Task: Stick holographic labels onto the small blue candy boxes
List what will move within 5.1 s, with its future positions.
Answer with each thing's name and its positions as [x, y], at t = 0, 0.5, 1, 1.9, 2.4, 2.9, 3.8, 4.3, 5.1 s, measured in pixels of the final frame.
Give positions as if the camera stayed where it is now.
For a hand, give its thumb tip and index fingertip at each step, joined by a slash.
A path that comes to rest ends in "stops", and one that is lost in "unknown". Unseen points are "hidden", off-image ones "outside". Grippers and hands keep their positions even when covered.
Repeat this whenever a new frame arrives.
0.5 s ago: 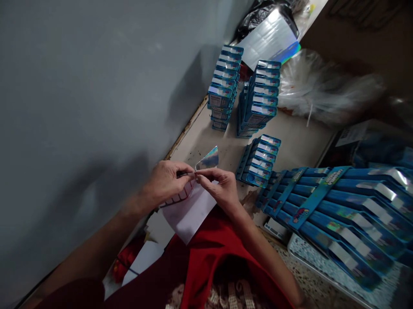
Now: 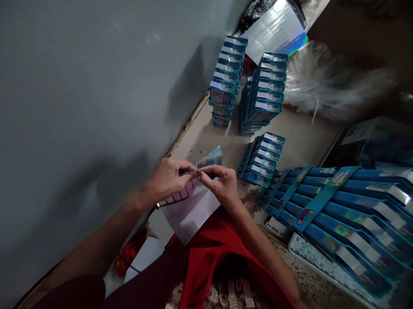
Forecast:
holographic label sheet with white backing: [190, 201] [189, 201] [190, 199] [196, 163] [201, 148] stops
small holographic label: hidden hidden [198, 170] [224, 167] [235, 166] [227, 160] [246, 178] [252, 176] [254, 177]
left hand: [196, 174]/[197, 175] [196, 173]/[197, 174] [198, 172]/[197, 175] [192, 147]/[189, 142] [233, 168]/[234, 164] [225, 161]/[226, 160] [243, 174]/[240, 176] [250, 170]/[245, 171] [262, 157]/[256, 152]
right hand: [200, 174]/[197, 174] [200, 173]/[196, 175] [200, 173]/[197, 173] [235, 165]/[234, 167] [238, 165]/[237, 168] [232, 166]/[236, 159] [256, 181]/[255, 186] [263, 175]/[260, 182] [267, 167]/[267, 168]

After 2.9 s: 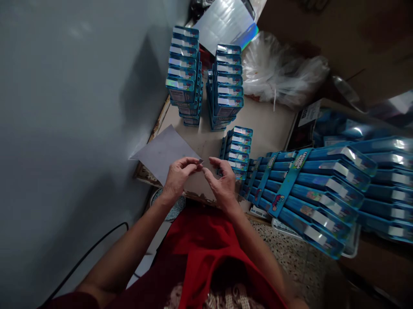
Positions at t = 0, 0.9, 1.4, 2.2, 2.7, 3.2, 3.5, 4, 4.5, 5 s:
holographic label sheet with white backing: [166, 157] [166, 157] [166, 157] [166, 157] [166, 157] [166, 157] [170, 156] [175, 169] [175, 168] [173, 177]
bundle of blue candy boxes: [238, 152] [238, 152] [238, 152] [239, 152] [246, 153] [242, 41] [242, 46] stops
small holographic label: [201, 164] [223, 177] [229, 173] [232, 173] hidden hidden hidden hidden hidden hidden
left hand: [199, 165]/[200, 163] [220, 174]/[218, 175] [226, 168]/[222, 169] [235, 152]/[230, 147] [238, 153]/[226, 136] [227, 31]/[227, 42] [155, 141]/[154, 139] [173, 156]/[175, 158] [173, 155]/[172, 160] [176, 152]/[172, 157]
right hand: [206, 169]/[210, 160] [233, 179]/[233, 183] [239, 170]/[238, 177] [241, 161]/[243, 161] [248, 175]/[257, 161] [272, 42]/[260, 53] [233, 151]/[237, 149] [185, 143]/[187, 147] [190, 155]/[193, 148] [181, 156]/[177, 150]

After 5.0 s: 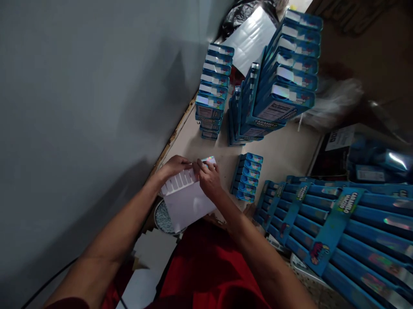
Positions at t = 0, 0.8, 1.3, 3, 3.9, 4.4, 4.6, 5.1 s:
holographic label sheet with white backing: [187, 196] [183, 205] [190, 181] [195, 174] [195, 174] [195, 174] [187, 180] [191, 184]
small holographic label: hidden [198, 172] [214, 178] [243, 206] [242, 186] stops
left hand: [192, 168]/[187, 172] [189, 172]/[188, 176] [195, 163]/[195, 157] [232, 187]/[230, 192] [237, 182]/[234, 185] [195, 148]/[193, 144] [184, 161]/[178, 151] [188, 164]/[187, 167]
right hand: [197, 172]/[193, 165] [196, 181]/[191, 173] [218, 183]/[217, 184] [253, 191]/[259, 195] [249, 185]/[260, 185] [248, 186]/[256, 188] [255, 188]/[262, 189] [209, 174]/[204, 169]

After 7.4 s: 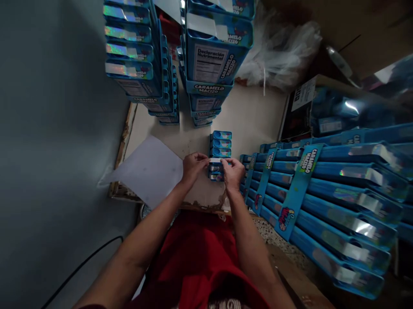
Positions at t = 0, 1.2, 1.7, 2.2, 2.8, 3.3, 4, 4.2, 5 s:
holographic label sheet with white backing: [148, 170] [148, 170] [148, 170] [148, 170] [162, 193] [164, 198] [174, 196] [163, 191] [154, 179]
small holographic label: hidden hidden hidden hidden hidden hidden hidden [184, 171] [214, 158]
left hand: [212, 159]/[208, 159] [211, 167]/[207, 169] [213, 151]/[208, 151] [208, 152]/[203, 149] [156, 176]/[160, 178] [166, 174]/[161, 168] [173, 169]/[174, 171] [170, 161]/[173, 161] [207, 152]/[204, 155]
right hand: [224, 159]/[223, 162] [223, 154]/[231, 156] [224, 150]/[229, 148] [223, 150]/[234, 150] [165, 160]/[175, 160] [168, 170]/[174, 170] [182, 171]/[178, 166] [186, 172]/[186, 172] [219, 157]/[220, 159]

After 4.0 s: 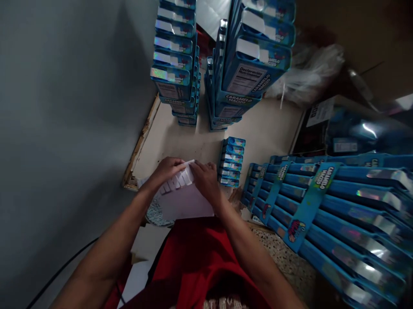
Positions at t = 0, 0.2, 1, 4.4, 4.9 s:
holographic label sheet with white backing: [183, 193] [173, 187] [160, 172] stops
small holographic label: hidden [196, 171] [226, 162] hidden hidden
left hand: [186, 167]/[186, 170] [184, 160]/[185, 160] [221, 155]/[217, 158] unknown
right hand: [194, 171]/[190, 166] [198, 172]/[197, 172] [232, 162]/[232, 165] [183, 227]/[189, 219] unknown

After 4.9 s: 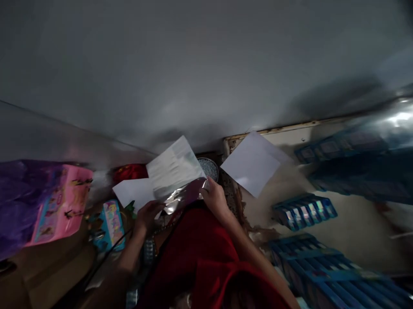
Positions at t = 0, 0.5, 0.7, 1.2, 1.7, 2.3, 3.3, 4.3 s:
shiny holographic label sheet: hidden [221, 201] [238, 204] [240, 189] [257, 178] [256, 175] stops
small holographic label: hidden hidden hidden [272, 184] [304, 203] [334, 207] [315, 204] [317, 203]

